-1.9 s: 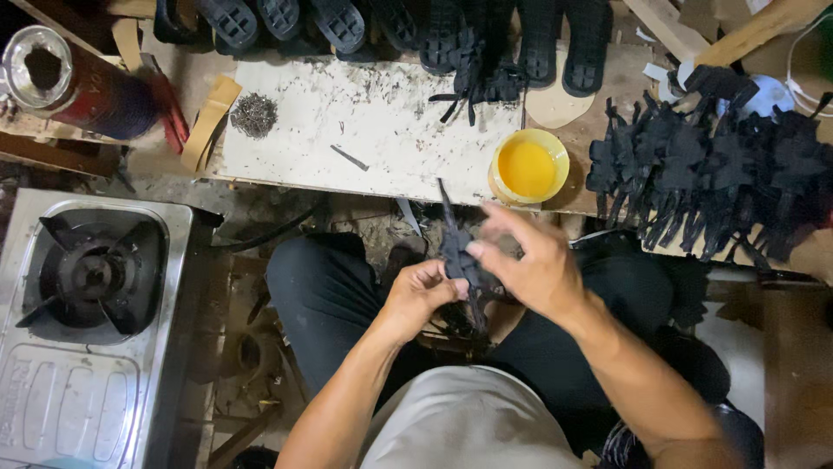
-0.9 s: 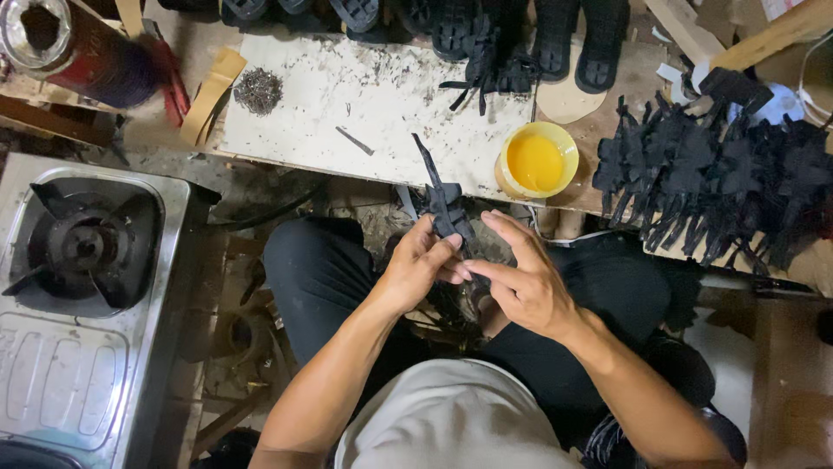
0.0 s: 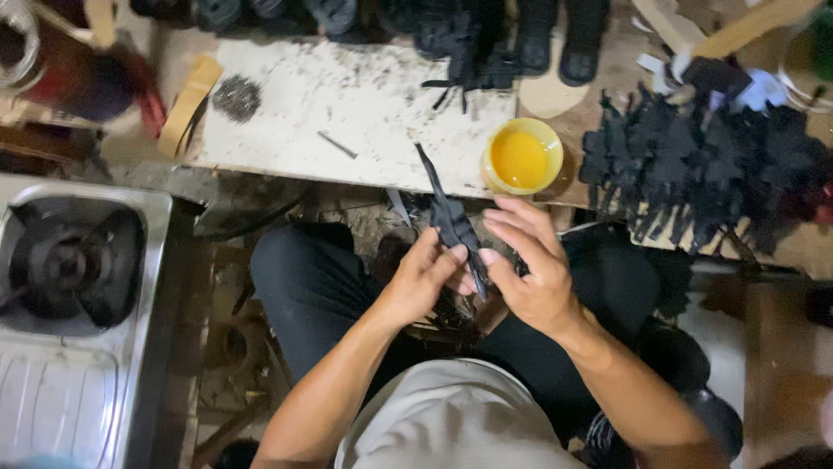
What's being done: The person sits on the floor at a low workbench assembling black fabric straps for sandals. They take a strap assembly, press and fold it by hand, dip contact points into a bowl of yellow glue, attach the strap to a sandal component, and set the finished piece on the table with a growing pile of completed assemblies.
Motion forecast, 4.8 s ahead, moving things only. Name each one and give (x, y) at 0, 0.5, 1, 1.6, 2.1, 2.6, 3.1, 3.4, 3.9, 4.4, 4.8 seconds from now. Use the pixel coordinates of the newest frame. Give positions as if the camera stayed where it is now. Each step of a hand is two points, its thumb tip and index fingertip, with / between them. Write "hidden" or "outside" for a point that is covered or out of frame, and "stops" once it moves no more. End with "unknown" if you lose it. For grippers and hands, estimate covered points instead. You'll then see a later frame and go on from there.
black fabric sandal strap: (454, 227) (755, 148) hidden hidden hidden hidden hidden hidden hidden hidden hidden
black fabric sandal strap: (493, 73) (493, 73) (493, 73) (493, 73) (490, 90) (481, 115) (472, 230) (472, 251) (468, 289) (452, 293) (464, 286)
black fabric sandal strap: (462, 47) (462, 47) (462, 47) (413, 106) (367, 127) stops
black fabric sandal strap: (461, 68) (461, 68) (461, 68) (407, 116) (367, 151) stops
left hand: (459, 250)/(464, 239) (471, 278)/(473, 268) (461, 153)/(458, 134) (366, 137)/(378, 127) (460, 115)/(460, 86) (492, 144)/(486, 116) (463, 240)/(461, 232) (461, 239)/(467, 233) (371, 197)/(388, 197) (427, 238)/(433, 241) (452, 264)/(458, 262)
right hand: (489, 253)/(490, 225) (722, 178)/(823, 131) (707, 233)/(741, 203) (651, 275)/(667, 247) (550, 277)/(556, 251) (536, 268)/(556, 228) (472, 260)/(500, 208) (482, 267)/(494, 221) (481, 302)/(492, 254) (466, 309)/(480, 262) (473, 302)/(492, 255)

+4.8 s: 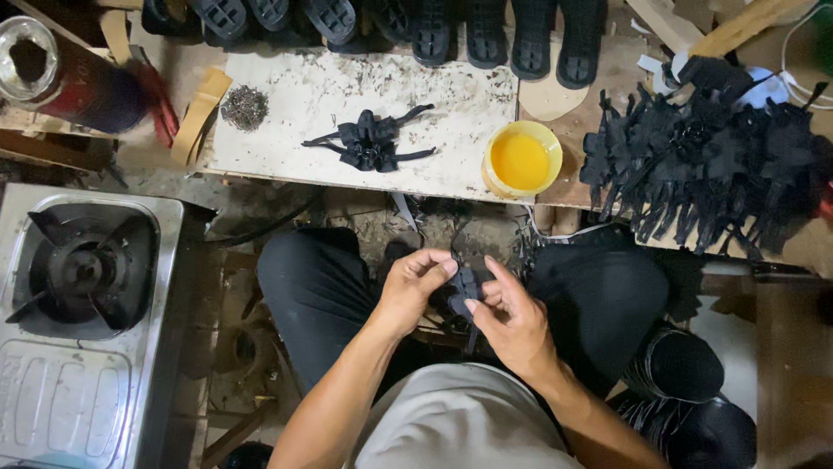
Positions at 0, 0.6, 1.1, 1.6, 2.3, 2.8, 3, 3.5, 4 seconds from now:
black fabric sandal strap: (465, 289) (459, 323) (459, 315) (442, 310) (437, 309) (433, 327) (424, 335) (444, 269) (445, 240)
left hand: (453, 267)/(459, 265) (467, 297)/(469, 298) (470, 290)/(471, 288) (449, 267)/(456, 260) (442, 267)/(458, 249) (445, 281)/(469, 249) (444, 293)/(469, 253) (437, 251)/(430, 217) (462, 274)/(469, 266)
right hand: (474, 305)/(493, 258) (483, 276)/(506, 222) (485, 261)/(501, 216) (501, 196)/(521, 162) (472, 265)/(457, 243) (486, 256)/(462, 247) (492, 249)/(468, 238) (454, 283)/(477, 221) (467, 247)/(479, 195)

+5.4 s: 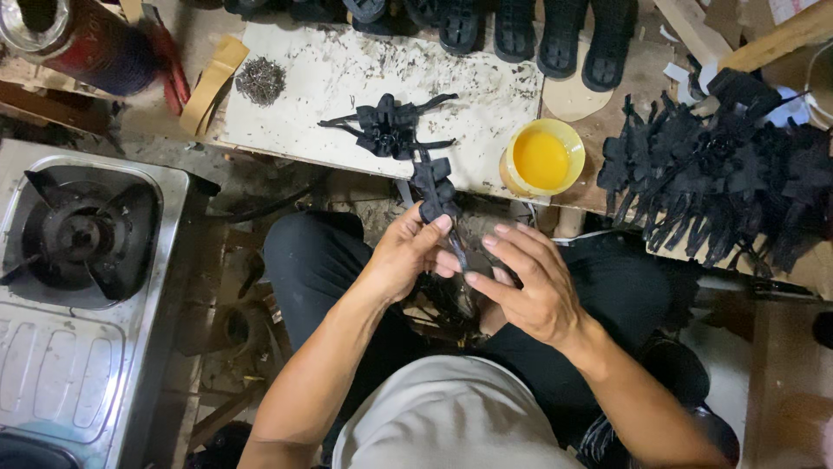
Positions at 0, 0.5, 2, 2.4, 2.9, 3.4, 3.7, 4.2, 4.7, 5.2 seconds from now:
black fabric sandal strap: (435, 190) (493, 254) hidden hidden hidden hidden hidden hidden hidden hidden
black fabric sandal strap: (388, 119) (388, 119) (419, 111) (473, 232) (476, 271) (462, 279) (438, 285) (435, 301) (447, 312) (441, 323)
left hand: (445, 220)/(453, 219) (488, 290)/(493, 285) (423, 77)/(428, 67) (458, 196)/(461, 197) (397, 169)/(406, 176) (445, 239)/(455, 232) (437, 250)/(442, 241) (441, 257)/(452, 241) (456, 267)/(469, 245) (454, 286)/(475, 251)
right hand: (493, 272)/(473, 272) (508, 261)/(535, 218) (610, 265)/(626, 238) (482, 270)/(516, 213) (484, 296)/(502, 243) (483, 292)/(481, 244) (521, 221)/(543, 189) (520, 227)/(528, 214) (487, 266)/(469, 249) (500, 258)/(476, 250)

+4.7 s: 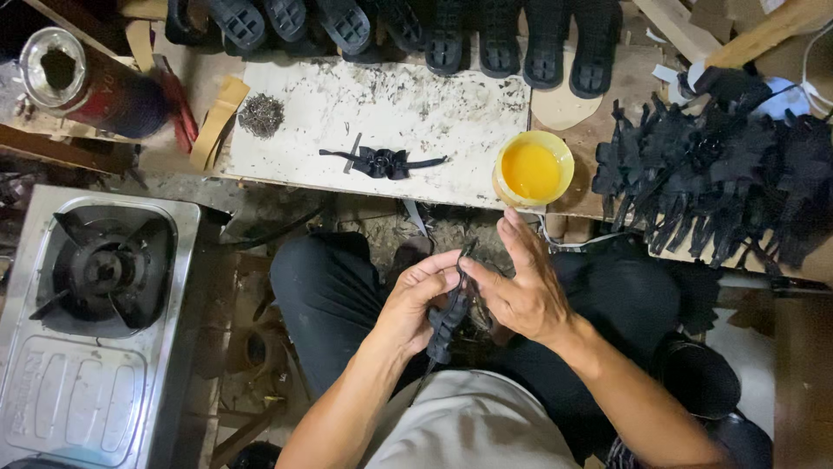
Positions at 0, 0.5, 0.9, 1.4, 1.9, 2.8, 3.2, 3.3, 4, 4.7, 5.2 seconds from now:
black fabric sandal strap: (446, 323) (440, 334) (441, 329) (448, 325) (469, 259) (439, 231) (444, 226) (450, 226) (423, 218) (623, 251) hidden
left hand: (454, 279)/(466, 256) (452, 297)/(472, 261) (452, 291)/(467, 262) (454, 280)/(464, 258) (449, 266)/(450, 237) (446, 256)/(450, 245) (448, 248)/(454, 233) (451, 248)/(456, 232) (439, 237)/(439, 221) (460, 294)/(466, 274) (401, 194)/(399, 176)
right hand: (486, 276)/(464, 260) (496, 267)/(470, 261) (495, 262)/(477, 251) (508, 250)/(489, 235) (475, 277)/(496, 219) (520, 213)/(539, 194) (486, 282)/(469, 267) (484, 284)/(459, 270) (494, 285)/(469, 284) (644, 245)/(710, 210) (816, 224)/outside

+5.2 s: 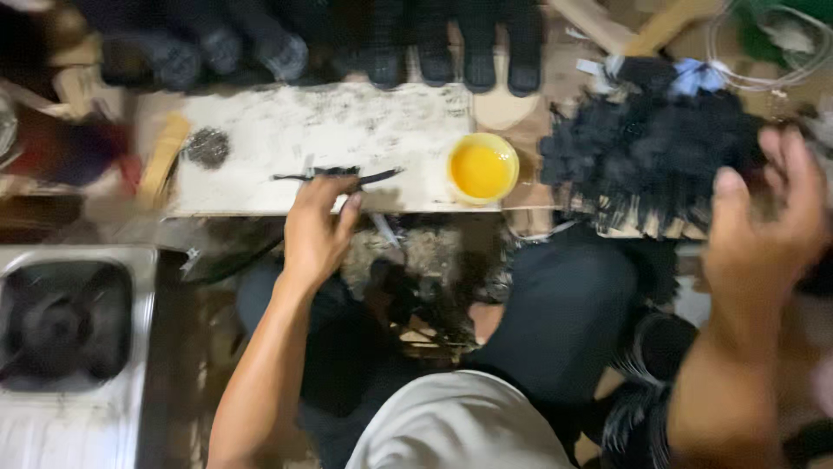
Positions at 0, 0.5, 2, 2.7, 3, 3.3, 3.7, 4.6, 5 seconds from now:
black fabric sandal strap: (336, 176) (336, 173) (412, 294) (427, 306) (441, 304) (443, 309) (439, 327) (424, 256) (399, 232)
left hand: (358, 202)/(353, 185) (369, 176)/(369, 161) (393, 252)/(397, 243) (402, 270)/(406, 255) (414, 270)/(420, 257) (416, 274)/(424, 258) (418, 288)/(431, 263) (441, 292)/(444, 290) (417, 262)/(419, 269)
right hand: (729, 183)/(777, 147) (588, 230)/(594, 211) (459, 269)/(457, 235) (477, 222)/(486, 216) (449, 273)/(427, 255) (458, 271)/(425, 264) (458, 257)/(429, 254) (445, 260)/(453, 215) (480, 204)/(492, 184)

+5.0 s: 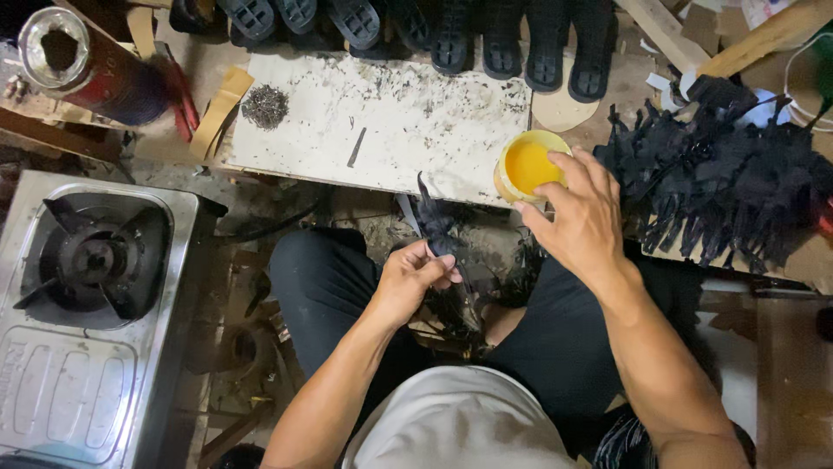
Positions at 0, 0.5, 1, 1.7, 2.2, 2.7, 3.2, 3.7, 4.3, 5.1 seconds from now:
black fabric sandal strap: (436, 225) (440, 217) (446, 221) (477, 258) outside hidden hidden hidden hidden hidden
left hand: (449, 258)/(449, 265) (450, 247)/(455, 249) (450, 246)/(456, 249) (478, 300)/(487, 289) (453, 308)/(456, 293) (430, 276)/(432, 264) (398, 296)/(395, 288) (423, 299)/(425, 285) (480, 234)/(472, 169) (482, 229)/(469, 160)
right hand: (523, 210)/(538, 192) (489, 278)/(460, 265) (492, 280)/(470, 273) (486, 278)/(503, 232) outside (570, 289)/(591, 254) (646, 376)/(689, 357) (800, 418)/outside outside (708, 150)/(724, 75)

